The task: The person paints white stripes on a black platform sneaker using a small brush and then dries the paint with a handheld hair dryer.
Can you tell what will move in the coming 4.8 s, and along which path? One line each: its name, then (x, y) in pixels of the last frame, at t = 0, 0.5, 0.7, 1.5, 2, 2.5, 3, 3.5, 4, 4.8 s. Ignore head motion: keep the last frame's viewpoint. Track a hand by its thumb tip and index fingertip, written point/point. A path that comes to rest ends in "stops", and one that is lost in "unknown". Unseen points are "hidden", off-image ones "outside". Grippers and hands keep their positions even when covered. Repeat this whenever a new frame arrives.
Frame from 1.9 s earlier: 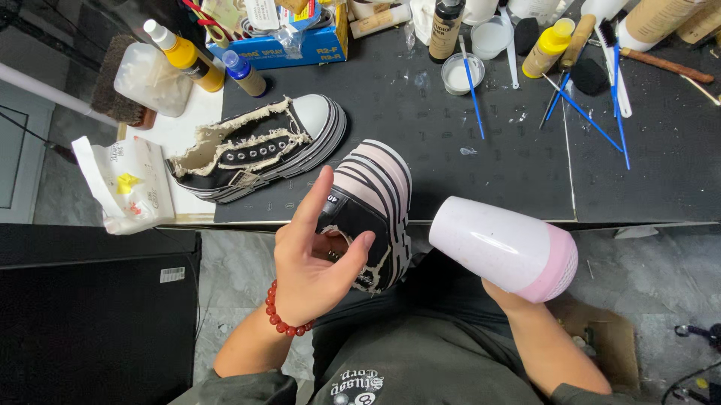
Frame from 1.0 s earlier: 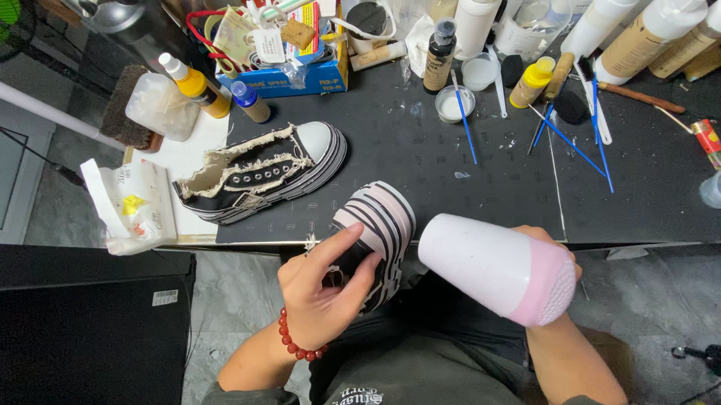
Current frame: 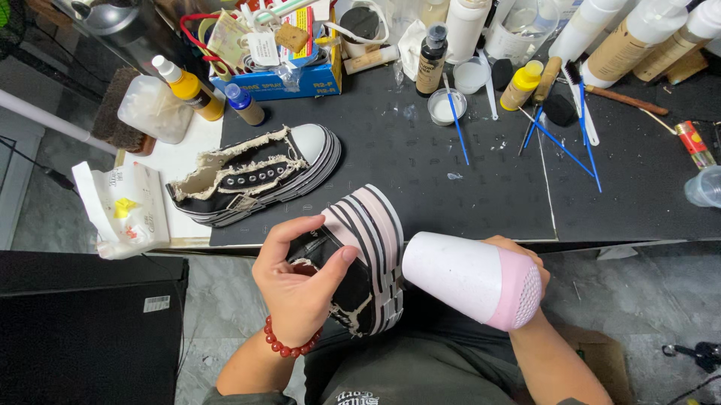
black platform sneaker with pink-striped sole: (360, 261) (358, 264) (350, 259) (358, 270) (366, 272) (369, 272) (368, 276) (367, 277) (367, 278) (368, 289)
pink and white hair dryer: (473, 279) (497, 258) (482, 276) (509, 249) (488, 197) (473, 188) (463, 217) (465, 205) (472, 215) (488, 235)
left hand: (349, 250)/(321, 221) (343, 250)/(315, 220) (331, 224)/(307, 194) (350, 251)/(329, 222) (367, 296)/(349, 268) (373, 306)/(354, 282) (373, 312)/(359, 286) (369, 309)/(355, 284) (371, 311)/(357, 283) (360, 305)/(340, 241)
right hand: (461, 266)/(472, 251) (461, 253)/(469, 236) (461, 257)/(469, 239) (474, 247)/(481, 223) (477, 219)/(483, 191) (471, 215)/(477, 194) (464, 239)/(464, 212) (468, 228)/(473, 207) (464, 236)/(468, 196) (477, 257)/(489, 209)

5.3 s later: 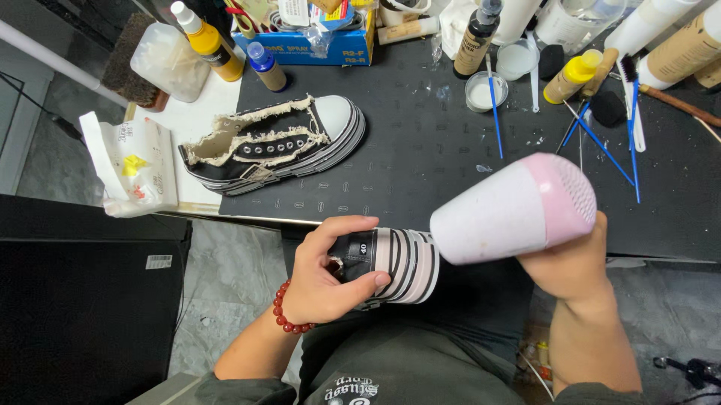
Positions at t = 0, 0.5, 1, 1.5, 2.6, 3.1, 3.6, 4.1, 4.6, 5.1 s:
black platform sneaker with pink-striped sole: (385, 263) (386, 250) (385, 233) (367, 225) (367, 221) (363, 230) stops
pink and white hair dryer: (515, 209) (517, 230) (526, 219) (483, 252) (472, 275) (456, 294) (469, 291) (488, 283) (497, 275) (484, 262)
left hand: (382, 280)/(373, 223) (380, 262)/(373, 229) (363, 230)/(374, 223) (333, 187)/(334, 204) (331, 177)/(334, 183) (355, 180)/(338, 179) (362, 186)/(351, 173) (363, 184)/(354, 163) (361, 183)/(352, 163) (361, 191)/(349, 169)
right hand: (500, 231)/(518, 192) (500, 242)/(527, 203) (507, 222)/(528, 198) (475, 260)/(471, 239) (461, 272)/(486, 245) (465, 280)/(477, 262) (469, 279)/(483, 259) (469, 273)/(480, 258) (505, 263)/(494, 249) (482, 259)/(491, 240)

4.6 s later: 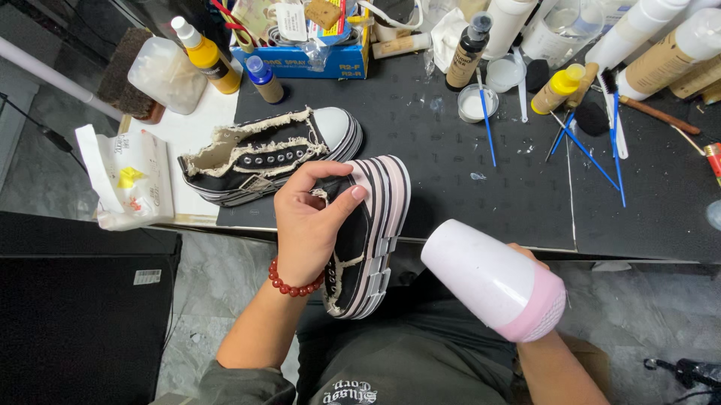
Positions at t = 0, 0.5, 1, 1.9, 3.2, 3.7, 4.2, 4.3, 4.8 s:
black platform sneaker with pink-striped sole: (363, 239) (362, 238) (380, 251) (378, 268) (378, 231) (369, 231) (360, 228) (358, 225) (363, 234)
pink and white hair dryer: (495, 280) (481, 268) (515, 176) (500, 215) (508, 225) (474, 252) (463, 252) (471, 244) (482, 289)
left hand: (361, 191)/(352, 171) (361, 198)/(350, 177) (372, 279)/(359, 265) (387, 304)/(366, 303) (376, 268)/(369, 272) (359, 219)/(343, 219) (347, 198)/(338, 193) (346, 193)/(336, 188) (354, 203)/(334, 200)
right hand: (502, 269)/(491, 255) (479, 265)/(488, 246) (512, 221)/(508, 214) (522, 262)/(518, 233) (506, 245)/(525, 211) (472, 245)/(483, 221) (462, 244)/(476, 225) (463, 247)/(479, 222) (476, 275)/(491, 257)

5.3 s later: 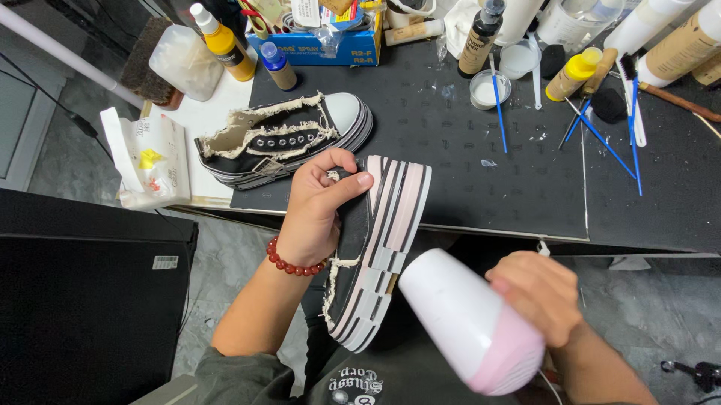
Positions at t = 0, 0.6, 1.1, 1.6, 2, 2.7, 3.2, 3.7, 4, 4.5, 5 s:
black platform sneaker with pink-striped sole: (370, 247) (395, 233) (406, 238) (403, 240) (403, 238) (405, 228) (395, 201) stops
pink and white hair dryer: (471, 321) (556, 179) (545, 156) (544, 193) (564, 149) (579, 145) (538, 232) (503, 245) (538, 222) (524, 230) (530, 229)
left hand: (366, 179)/(352, 170) (388, 225)/(359, 209) (393, 255)/(368, 245) (400, 260)/(369, 247) (394, 246)/(368, 237) (396, 208)/(376, 199) (411, 133)/(391, 122) (414, 119)/(397, 111) (411, 115)/(395, 107) (413, 115)/(397, 102) (418, 120)/(405, 100)
right hand: (483, 290)/(490, 272) (539, 219)/(552, 199) (554, 206)/(555, 193) (559, 241)/(563, 195) (559, 216)/(567, 188) (578, 201)/(595, 181) (554, 201)/(567, 200) (532, 225)/(540, 207) (514, 251)/(519, 234) (545, 208)/(550, 214) (545, 211)/(551, 200)

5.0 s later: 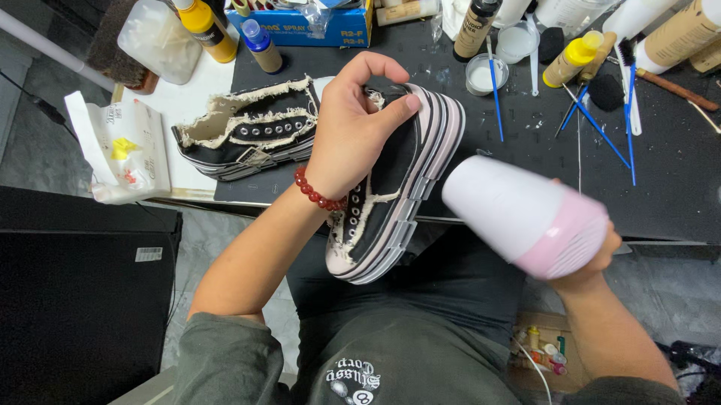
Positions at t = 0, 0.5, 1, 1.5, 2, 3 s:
black platform sneaker with pink-striped sole: (394, 182) (404, 185) (409, 192) (423, 194) (442, 173) (393, 203)
pink and white hair dryer: (526, 216) (552, 142) (542, 63) (540, 55) (547, 51) (530, 83)
left hand: (417, 101)/(404, 80) (413, 108)/(423, 82) (417, 143)/(426, 109) (425, 162)/(428, 105) (443, 188)/(454, 130) (417, 249)/(363, 232)
right hand: (541, 197)/(547, 186) (529, 178)/(537, 169) (539, 110)/(535, 113) (549, 109)/(542, 98) (551, 108)/(548, 97) (548, 151)/(546, 115)

